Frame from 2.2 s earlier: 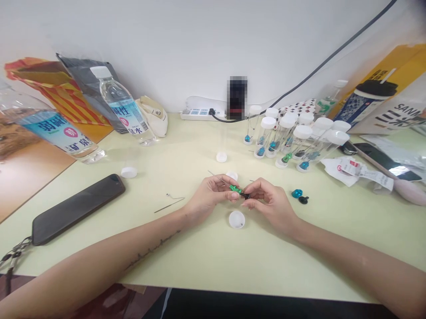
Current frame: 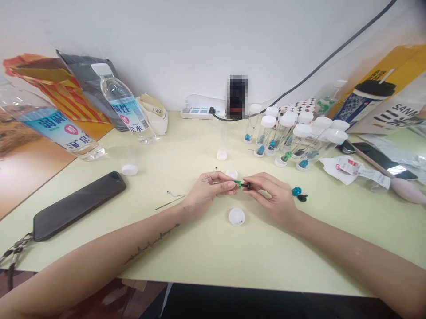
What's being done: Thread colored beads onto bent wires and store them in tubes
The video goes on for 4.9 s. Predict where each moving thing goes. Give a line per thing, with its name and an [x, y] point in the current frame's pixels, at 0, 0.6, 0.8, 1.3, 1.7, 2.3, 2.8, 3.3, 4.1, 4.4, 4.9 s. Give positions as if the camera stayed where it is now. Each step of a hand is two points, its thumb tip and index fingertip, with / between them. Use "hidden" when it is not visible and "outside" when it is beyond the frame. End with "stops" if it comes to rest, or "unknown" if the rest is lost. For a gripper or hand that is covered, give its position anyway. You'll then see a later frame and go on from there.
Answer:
right hand: [250, 191]/[243, 183] [250, 191]/[244, 188] [251, 189]/[244, 184] [249, 191]/[246, 185] [250, 190]/[246, 185] [249, 190]/[247, 189] [251, 188]/[245, 183] [253, 187]/[246, 184] [249, 191]/[241, 189] [249, 191]/[242, 194] [248, 191]/[244, 177]

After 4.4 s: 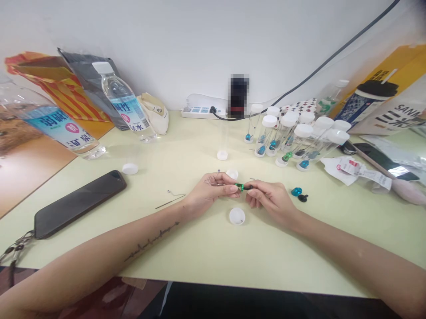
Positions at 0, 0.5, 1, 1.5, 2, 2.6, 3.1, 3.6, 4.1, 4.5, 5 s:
right hand: [249, 190]/[242, 194] [248, 191]/[245, 177] [249, 191]/[245, 187] [250, 192]/[246, 185] [249, 192]/[246, 185] [248, 192]/[248, 186] [248, 193]/[248, 187] [248, 193]/[249, 187] [250, 191]/[248, 192] [248, 194]/[248, 186] [248, 191]/[246, 192]

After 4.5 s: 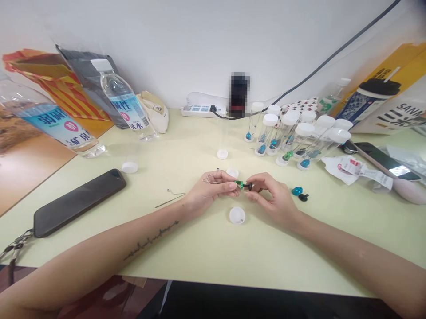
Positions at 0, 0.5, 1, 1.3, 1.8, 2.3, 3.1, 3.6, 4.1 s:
right hand: [248, 193]/[248, 185] [249, 190]/[246, 191] [247, 193]/[248, 188] [248, 193]/[248, 182] [248, 193]/[247, 182] [248, 192]/[247, 187] [248, 192]/[245, 183] [248, 192]/[246, 189] [248, 193]/[248, 196]

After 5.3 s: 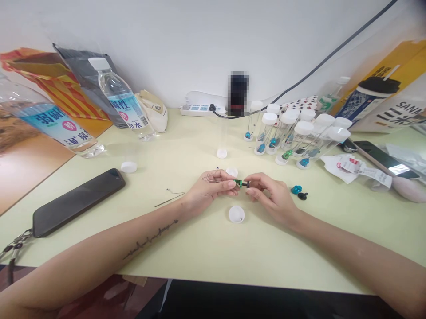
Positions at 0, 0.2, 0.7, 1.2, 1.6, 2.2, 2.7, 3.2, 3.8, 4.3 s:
right hand: [248, 189]/[246, 185] [249, 191]/[246, 185] [250, 188]/[249, 196] [251, 191]/[251, 203] [251, 200]/[240, 197] [249, 192]/[244, 183] [247, 194]/[245, 176] stops

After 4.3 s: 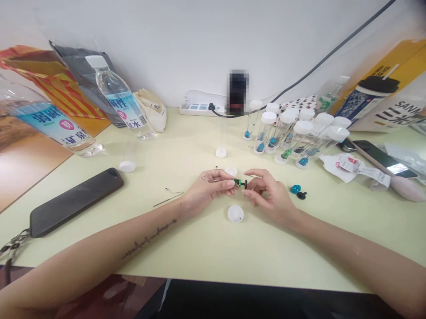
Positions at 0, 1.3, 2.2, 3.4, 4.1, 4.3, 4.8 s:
right hand: [247, 192]/[245, 176] [248, 190]/[245, 187] [247, 190]/[244, 187] [252, 186]/[242, 186] [252, 188]/[247, 196] [253, 185]/[246, 183] [253, 186]/[244, 178]

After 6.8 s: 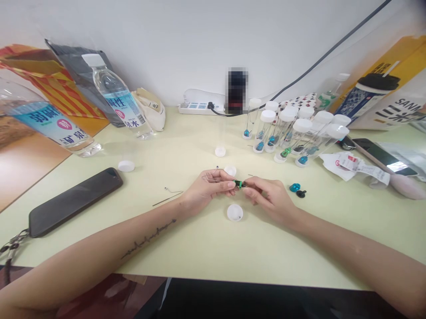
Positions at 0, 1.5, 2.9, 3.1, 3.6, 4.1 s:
left hand: [236, 185]/[234, 185] [236, 186]/[235, 184] [237, 188]/[235, 186] [239, 190]/[238, 187] [242, 199]/[236, 192] [240, 197]/[244, 190]
right hand: [245, 190]/[244, 192] [245, 190]/[242, 183] [244, 194]/[240, 187] [243, 194]/[241, 192] [242, 194]/[242, 202] [241, 196]/[241, 205]

